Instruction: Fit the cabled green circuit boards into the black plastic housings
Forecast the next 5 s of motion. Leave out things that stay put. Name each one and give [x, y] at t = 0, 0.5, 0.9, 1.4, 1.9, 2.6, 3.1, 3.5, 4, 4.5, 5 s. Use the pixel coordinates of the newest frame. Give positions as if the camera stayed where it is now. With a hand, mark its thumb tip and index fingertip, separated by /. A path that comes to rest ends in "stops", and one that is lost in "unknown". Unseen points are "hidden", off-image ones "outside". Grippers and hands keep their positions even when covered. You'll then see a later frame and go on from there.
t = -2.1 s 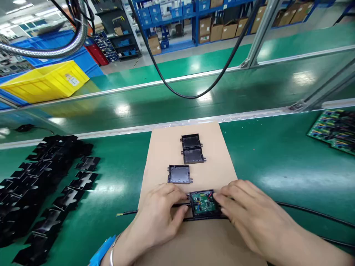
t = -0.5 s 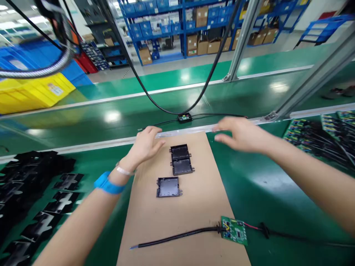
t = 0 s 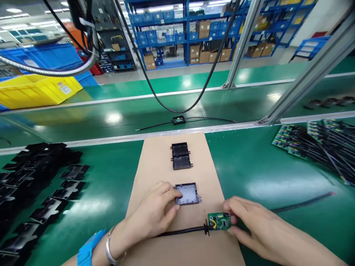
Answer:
cabled green circuit board: [220, 221] [202, 207] [188, 196] [186, 194] [186, 193] [182, 190] [187, 190] [189, 193] stops
left hand: [177, 204]/[184, 196] [188, 203]/[191, 202] [181, 211]/[181, 199] [170, 193]/[176, 194] [169, 197]/[173, 201] [170, 196]/[172, 203] [175, 204]/[181, 193] [180, 203]/[192, 197] [180, 206]/[190, 199] [176, 208]/[191, 198] [175, 210]/[190, 200]
right hand: [241, 224]/[229, 222] [200, 198]/[190, 195] [199, 193]/[193, 195] [194, 189]/[190, 194] [189, 185]/[187, 191] [177, 209]/[181, 211] [201, 184]/[191, 179] [200, 192]/[202, 197] [207, 197]/[200, 189] [203, 191]/[206, 199] [203, 188]/[210, 197]

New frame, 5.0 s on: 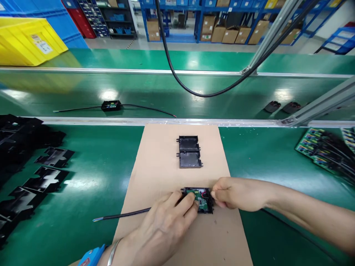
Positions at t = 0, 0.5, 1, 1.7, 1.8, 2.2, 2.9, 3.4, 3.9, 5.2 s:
black plastic housing: [198, 200] [194, 200] [198, 199] [203, 200] [204, 201] [206, 201] [201, 205] [196, 202] [211, 215] [189, 138]
cabled green circuit board: [199, 200] [195, 200] [199, 199] [202, 197] [205, 199] [205, 198] [199, 206] [190, 197] [212, 216] [189, 138]
left hand: [179, 219]/[197, 207] [183, 218]/[200, 209] [178, 217]/[197, 208] [183, 224]/[205, 197] [184, 223]/[208, 197] [186, 224]/[206, 193] [177, 201]/[184, 197] [178, 200]/[183, 204] [180, 209]/[188, 199] [150, 140]/[151, 143]
right hand: [215, 197]/[225, 210] [219, 200]/[225, 213] [219, 198]/[223, 205] [223, 197]/[219, 206] [222, 197]/[218, 205] [222, 197]/[214, 202] [204, 201]/[203, 202] [187, 222]/[185, 205] [223, 204]/[210, 196] [233, 135]/[227, 136]

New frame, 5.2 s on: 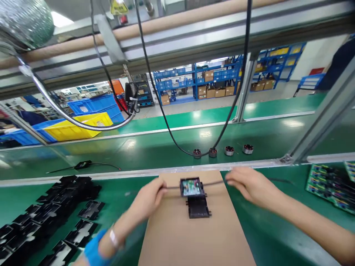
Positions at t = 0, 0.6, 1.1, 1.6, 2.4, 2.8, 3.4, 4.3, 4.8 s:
black plastic housing: [191, 187] [129, 156] stops
cabled green circuit board: [191, 187] [129, 156] stops
black plastic housing: [196, 197] [193, 194] [203, 217] stops
black plastic housing: [199, 210] [197, 210] [206, 244] stops
cabled green circuit board: hidden hidden hidden hidden hidden hidden hidden [236, 255] outside
panel of cabled green circuit boards: hidden hidden [354, 187] outside [307, 265] [264, 210] [274, 232] outside outside
left hand: [165, 189]/[166, 191] [168, 184]/[169, 181] unknown
right hand: [230, 181]/[226, 181] [193, 205]/[186, 191] [261, 200]/[257, 187] [348, 215]/outside unknown

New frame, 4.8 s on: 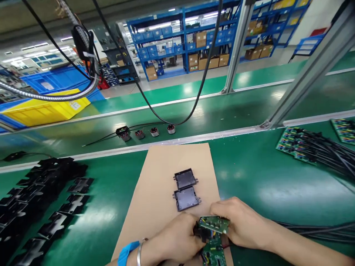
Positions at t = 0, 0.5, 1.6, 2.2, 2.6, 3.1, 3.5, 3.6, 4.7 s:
cabled green circuit board: [214, 223] [221, 226] [194, 190] [181, 173] [184, 177] [181, 177] [180, 181] stops
panel of cabled green circuit boards: [212, 251] [220, 253] [194, 223] stops
left hand: [207, 238]/[207, 246] [214, 253]/[211, 233] [177, 198]/[184, 189] [178, 169]/[176, 176] [170, 181]/[174, 179] [171, 182]/[173, 173] [174, 188]/[178, 173] [174, 189]/[178, 174] [173, 186]/[178, 175]
right hand: [222, 227]/[221, 227] [226, 235]/[218, 232] [207, 183]/[209, 192] [188, 176]/[185, 175] [188, 180]/[185, 176] [186, 178]/[183, 176] [187, 178]/[185, 182] [186, 177]/[185, 181] [187, 178]/[182, 177]

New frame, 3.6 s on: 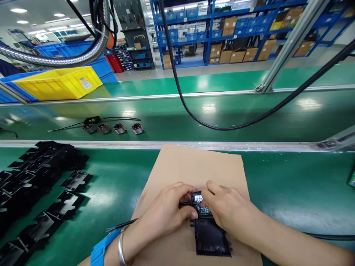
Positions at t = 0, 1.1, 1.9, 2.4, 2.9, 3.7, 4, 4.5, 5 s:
black plastic housing: [202, 204] [200, 203] [201, 207] [204, 208] [206, 207] [205, 209] [215, 211] [211, 210] [211, 209]
cabled green circuit board: [202, 203] [200, 203] [200, 206] [203, 208] [203, 209] [205, 210] [215, 211] stops
left hand: [194, 215]/[200, 193] [193, 210]/[200, 195] [194, 212]/[204, 194] [194, 215]/[200, 198] [192, 206]/[198, 209] [185, 206]/[195, 204] [205, 222]/[213, 210] [207, 227]/[214, 212] [202, 226]/[213, 212]
right hand: [210, 199]/[208, 205] [213, 202]/[205, 198] [216, 206]/[211, 211] [209, 207]/[211, 213] [207, 209]/[207, 213] [213, 212]/[210, 218] [232, 218]/[226, 211] [236, 214]/[234, 224] [234, 210]/[233, 216]

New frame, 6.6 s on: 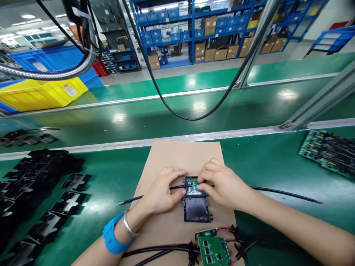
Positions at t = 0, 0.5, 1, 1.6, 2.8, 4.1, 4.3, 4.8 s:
black plastic housing: [195, 186] [197, 188] [197, 191] [189, 174] [161, 126] stops
cabled green circuit board: [195, 186] [196, 189] [197, 191] [189, 174] [161, 126] stops
cabled green circuit board: [214, 250] [214, 250] [214, 250] [214, 250] [208, 219] [191, 208] [195, 211] [195, 210]
left hand: [183, 189]/[189, 174] [183, 188]/[188, 179] [182, 188]/[187, 180] [167, 169]/[170, 170] [199, 260]/[198, 235] [180, 224]/[181, 212] [174, 220]/[181, 219] [178, 216]/[187, 209]
right hand: [201, 184]/[201, 184] [189, 188]/[189, 177] [194, 180]/[193, 174] [237, 167]/[239, 170] [228, 205]/[233, 215] [203, 216]/[203, 212] [205, 218]/[205, 215] [205, 210]/[202, 213]

